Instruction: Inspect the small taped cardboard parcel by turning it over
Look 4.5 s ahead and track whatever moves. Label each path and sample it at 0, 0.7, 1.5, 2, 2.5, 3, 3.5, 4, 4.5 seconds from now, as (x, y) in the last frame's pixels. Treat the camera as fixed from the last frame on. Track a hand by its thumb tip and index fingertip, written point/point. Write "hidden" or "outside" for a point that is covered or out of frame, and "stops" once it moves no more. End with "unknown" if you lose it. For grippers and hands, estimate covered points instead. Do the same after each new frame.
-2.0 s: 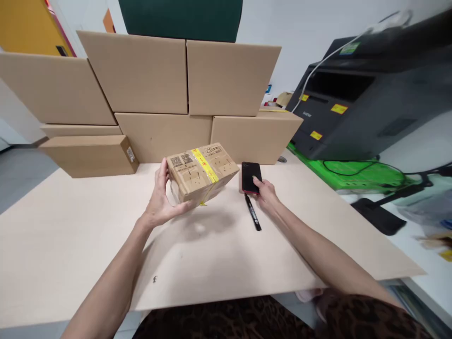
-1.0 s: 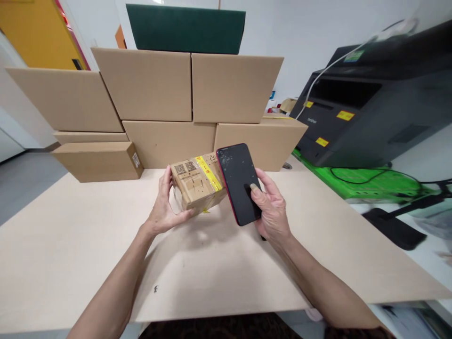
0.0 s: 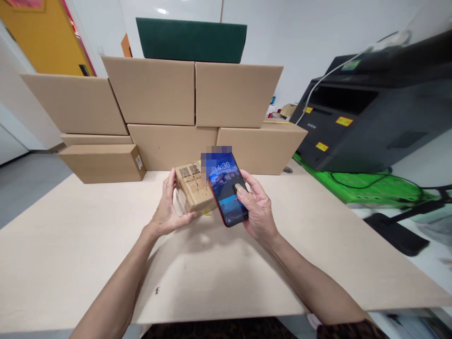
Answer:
small cardboard parcel with yellow tape: (196, 186) (210, 183) (208, 182) (205, 190) (202, 192) (222, 176) (228, 189) (214, 186) (200, 188)
smartphone with red edges: (227, 187) (267, 182) (265, 190) stops
left hand: (196, 215)/(172, 168) (197, 217)/(173, 168) (197, 216)/(171, 167) (185, 198)/(172, 167) (171, 183)/(170, 178) (196, 204)/(192, 178) (192, 211)/(194, 182) (176, 188)/(183, 186) (146, 180)/(161, 175)
right hand: (235, 187)/(238, 172) (268, 176)/(276, 185) (273, 202)/(277, 197) (267, 192)/(271, 188) (220, 193)/(219, 179) (236, 185)/(236, 178) (253, 174)/(252, 170) (246, 172)/(242, 172) (230, 190)/(228, 178)

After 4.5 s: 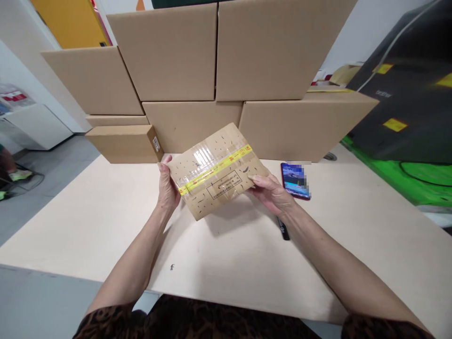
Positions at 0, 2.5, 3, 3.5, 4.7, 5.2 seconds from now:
small cardboard parcel with yellow tape: (215, 172) (238, 172) (248, 175) (252, 164) (233, 173) (244, 177)
left hand: (158, 162)/(176, 157) (210, 195)/(185, 157) (203, 188)/(201, 163) (200, 186)/(206, 169) (194, 178)/(194, 155) (201, 189)/(200, 157)
right hand: (251, 177)/(249, 162) (272, 159)/(261, 156) (279, 151)/(264, 153) (288, 159)/(279, 150) (270, 177)/(277, 149) (281, 163)/(277, 150)

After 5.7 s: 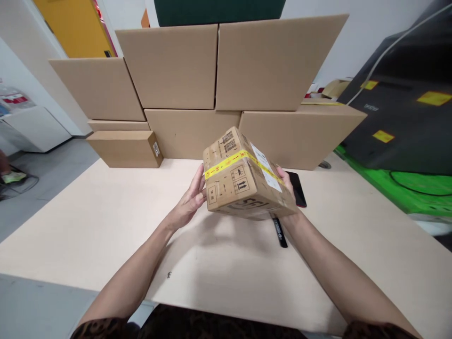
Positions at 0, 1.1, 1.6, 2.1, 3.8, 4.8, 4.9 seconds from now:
small cardboard parcel with yellow tape: (245, 176) (248, 193) (250, 198) (239, 183) (230, 187) (226, 184) (224, 183)
left hand: (202, 199)/(207, 162) (220, 220)/(218, 173) (226, 226)/(220, 173) (211, 194)/(216, 171) (196, 182)/(204, 166) (185, 182)/(198, 172) (183, 179)/(196, 173)

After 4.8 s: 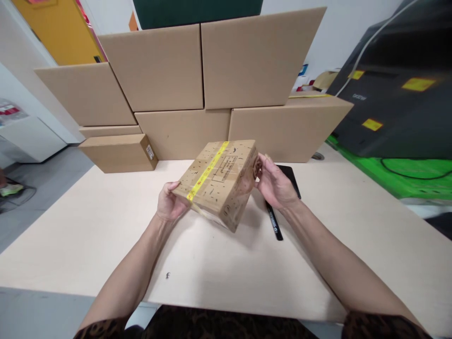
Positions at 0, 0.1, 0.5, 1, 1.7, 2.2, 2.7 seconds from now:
small cardboard parcel with yellow tape: (219, 183) (218, 182) (218, 179) (219, 176) (223, 165) (215, 166) (206, 163)
left hand: (179, 183)/(192, 172) (177, 180)/(191, 173) (178, 180)/(186, 176) (177, 177)/(200, 174) (187, 191)/(206, 172) (207, 193)/(202, 175) (189, 178)/(191, 176)
right hand: (263, 157)/(251, 155) (264, 156)/(250, 153) (257, 166)/(255, 146) (259, 160)/(258, 149) (260, 156)/(256, 165) (255, 158)/(250, 168) (256, 159)/(250, 166)

